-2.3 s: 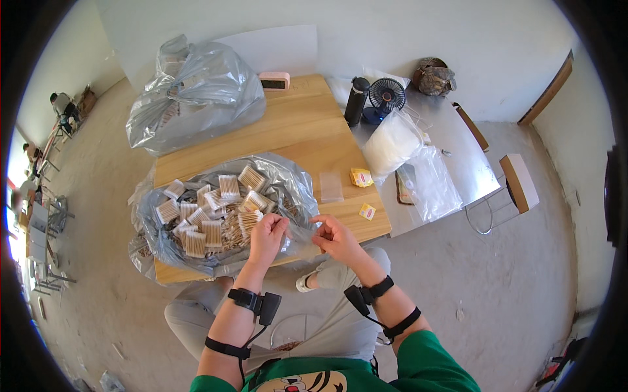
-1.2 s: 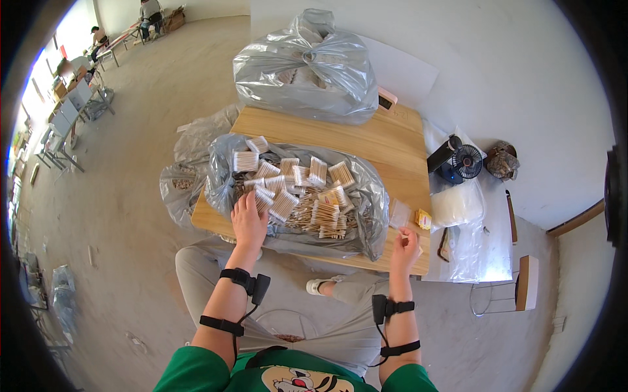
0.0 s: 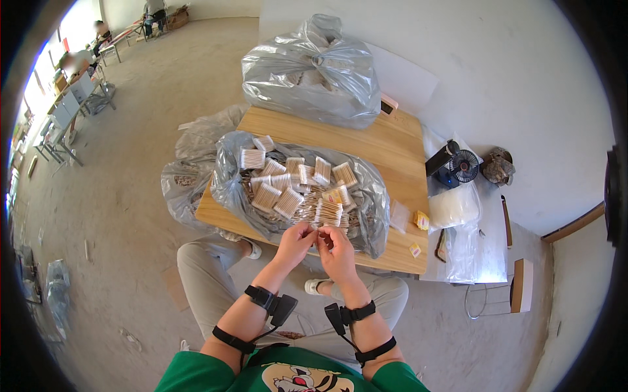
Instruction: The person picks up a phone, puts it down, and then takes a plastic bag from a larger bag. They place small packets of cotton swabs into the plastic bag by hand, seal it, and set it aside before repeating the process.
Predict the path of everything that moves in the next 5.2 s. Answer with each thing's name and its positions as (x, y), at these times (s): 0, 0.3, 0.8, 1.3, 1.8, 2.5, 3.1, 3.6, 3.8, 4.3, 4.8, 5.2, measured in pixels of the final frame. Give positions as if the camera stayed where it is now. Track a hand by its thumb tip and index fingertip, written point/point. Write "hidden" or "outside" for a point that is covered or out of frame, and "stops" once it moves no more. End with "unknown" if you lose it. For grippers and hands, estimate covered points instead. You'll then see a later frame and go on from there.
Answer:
small clear zip bag: (316, 233) (321, 234) (324, 234) (323, 227) (318, 221) (317, 218) (319, 225) (319, 225) (307, 218) (284, 209) (279, 212) (288, 218)
yellow paper label: hidden hidden hidden (321, 228) hidden hidden (320, 228) (326, 228) (327, 223) (312, 203) (375, 226) (415, 240)
bunch of cotton swabs: (316, 233) (321, 234) (324, 234) (323, 227) (319, 221) (317, 219) (319, 227) (323, 227) (327, 221) hidden hidden hidden
left hand: (318, 233)/(314, 239) (322, 236)/(318, 241) (321, 237)/(313, 239) (318, 232)/(310, 229) (317, 228)/(311, 223) (315, 213)/(311, 212) (306, 210)/(302, 220) (310, 211)/(304, 220) (293, 203)/(288, 215) (264, 199)/(261, 212) (260, 202)/(260, 215) (270, 201)/(271, 213)
right hand: (320, 239)/(323, 230) (325, 244)/(327, 230) (328, 239)/(336, 227) (338, 238)/(337, 231) (333, 223)/(333, 215) (326, 209)/(327, 209) (333, 218)/(331, 222) (339, 214)/(338, 224) (341, 208)/(341, 218) (329, 200)/(335, 194) (316, 202)/(320, 200) (416, 247)/(417, 242)

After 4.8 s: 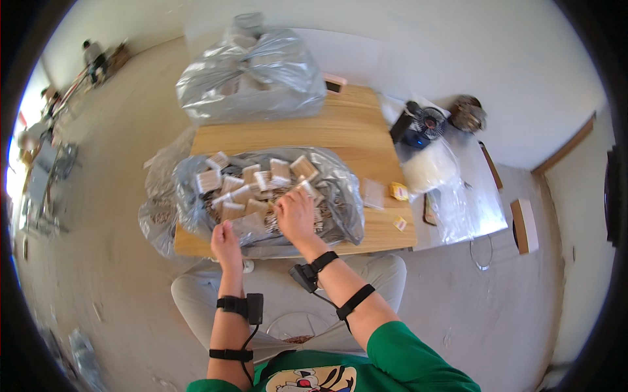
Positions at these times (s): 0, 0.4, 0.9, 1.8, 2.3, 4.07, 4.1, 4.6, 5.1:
small clear zip bag: (248, 226) (257, 229) (325, 231) (373, 194) stops
small clear zip bag: (257, 209) (257, 209) (257, 209) (257, 209) (257, 208) (293, 239) (293, 239) (294, 235) (291, 224)
yellow paper label: (349, 212) (396, 214) (400, 221) stops
bunch of cotton swabs: (257, 209) (257, 209) (257, 209) (257, 209) (257, 208) (293, 239) (293, 239) (294, 235) (291, 224)
left hand: (228, 222)/(232, 233) (235, 218)/(241, 229) (308, 216)/(307, 227) (255, 222)/(240, 209) (263, 219)/(248, 204) (295, 243)/(291, 244) (295, 243)/(290, 244) (293, 243)/(289, 242) (280, 227)/(268, 227)
right hand: (282, 205)/(285, 203) (399, 220)/(399, 215) (395, 225)/(398, 222) (374, 204)/(373, 199) (357, 220)/(356, 212) (300, 245)/(298, 231) (299, 245)/(298, 231) (298, 240)/(301, 223) (309, 226)/(309, 216)

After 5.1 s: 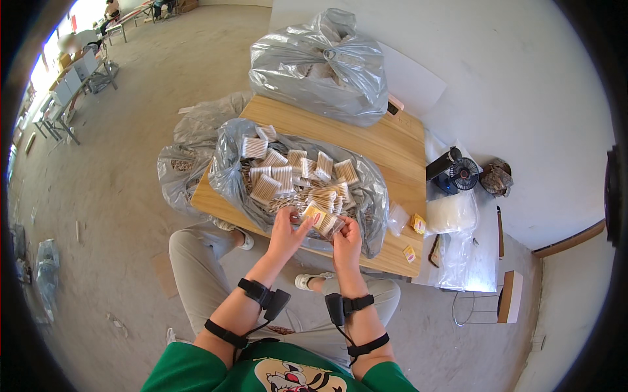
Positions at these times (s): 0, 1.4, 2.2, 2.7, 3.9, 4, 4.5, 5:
small clear zip bag: (320, 219) (311, 213) (309, 213) (292, 204) (265, 214) (266, 215) (268, 213) (262, 207)
yellow paper label: (316, 216) (310, 213) (308, 214) (293, 203) hidden hidden hidden (386, 228)
bunch of cotton swabs: (320, 219) (311, 213) (309, 213) (319, 206) hidden hidden hidden hidden
left hand: (309, 217)/(297, 213) (300, 193)/(297, 201) (299, 197)/(292, 206) (276, 190)/(270, 199) (250, 198)/(244, 205) (252, 198)/(246, 206) (252, 197)/(247, 206) (244, 192)/(242, 206)
right hand: (335, 226)/(338, 217) (325, 212)/(323, 211) (324, 200)/(321, 206) (333, 196)/(333, 201) (285, 217)/(290, 210) (284, 219)/(287, 210) (284, 218)/(283, 213) (388, 231)/(386, 226)

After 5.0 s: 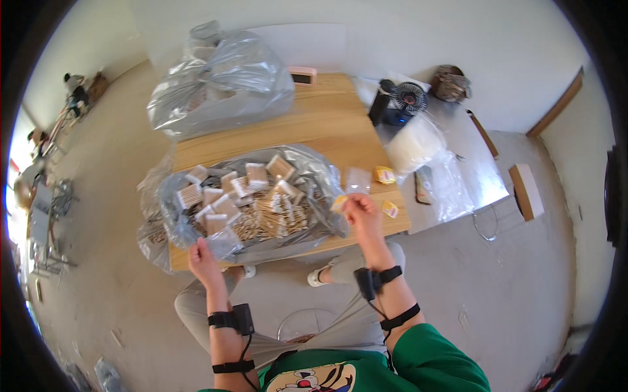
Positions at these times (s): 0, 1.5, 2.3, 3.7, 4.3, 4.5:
small clear zip bag: (223, 243) (359, 185) stops
small clear zip bag: (216, 223) (216, 223) (223, 221) (278, 238) stops
yellow paper label: (339, 204) hidden (390, 211) stops
bunch of cotton swabs: (216, 223) (216, 223) (223, 221) (278, 238) stops
left hand: (202, 238)/(208, 251) (229, 235)/(231, 238) (231, 234)/(211, 219) (282, 238)/(281, 244) (278, 242)/(272, 246) (278, 245)/(270, 247)
right hand: (350, 202)/(346, 198) (370, 196)/(375, 184) (340, 200)/(340, 193) (284, 242)/(279, 228) (280, 235)/(281, 220) (281, 237)/(280, 225)

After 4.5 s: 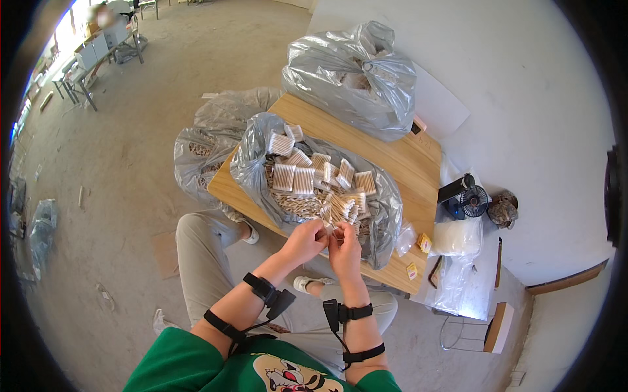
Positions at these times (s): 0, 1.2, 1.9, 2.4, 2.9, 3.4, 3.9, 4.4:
small clear zip bag: (331, 232) (327, 218) (325, 225) (305, 207) (285, 201) (277, 202) (316, 226) (376, 250)
yellow paper label: hidden (326, 221) (324, 228) (331, 214) (303, 215) (337, 214) (406, 267) (411, 270)
bunch of cotton swabs: (331, 232) (327, 219) (325, 227) (331, 211) (326, 204) hidden hidden hidden
left hand: (327, 239)/(319, 237) (321, 207)/(316, 209) (320, 210)/(311, 216) (291, 191)/(285, 199) (271, 186)/(268, 197) (260, 189)/(259, 197) (304, 207)/(302, 219) (358, 235)/(353, 240)
right hand: (333, 234)/(340, 225) (342, 213)/(338, 214) (341, 218)/(336, 224) (349, 204)/(347, 214) (314, 215)/(324, 212) (344, 215)/(346, 216) (408, 272)/(408, 273) (386, 260)/(386, 252)

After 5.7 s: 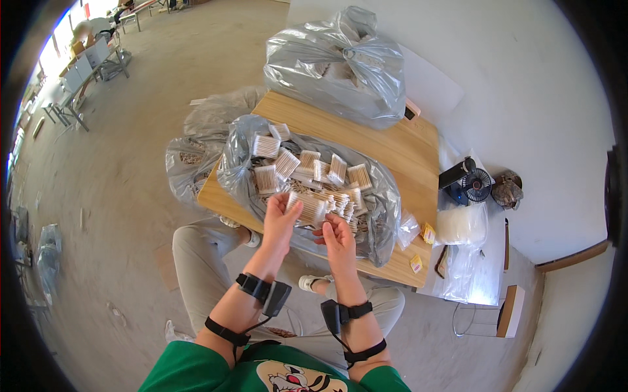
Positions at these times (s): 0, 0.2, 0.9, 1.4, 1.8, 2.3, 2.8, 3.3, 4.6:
small clear zip bag: (305, 208) (305, 215) (317, 233) (322, 231) (324, 218) (318, 218) (310, 206) (309, 212) (249, 192)
bunch of cotton swabs: (305, 208) (305, 215) (317, 233) (322, 231) (324, 218) (318, 218) (310, 210) (311, 214) hidden
left hand: (300, 202)/(291, 195) (301, 212)/(289, 204) (316, 231)/(312, 237) (318, 238)/(312, 239) (307, 214)/(300, 210) (314, 217)/(308, 215) (297, 196)/(294, 201) (293, 199)/(286, 208) (233, 183)/(232, 192)
right hand: (327, 224)/(325, 217) (325, 223)/(324, 222) (321, 238)/(322, 233) (330, 235)/(333, 225) (337, 228)/(337, 221) (324, 209)/(325, 207) (327, 207)/(321, 208) (330, 202)/(328, 212) (296, 190)/(301, 187)

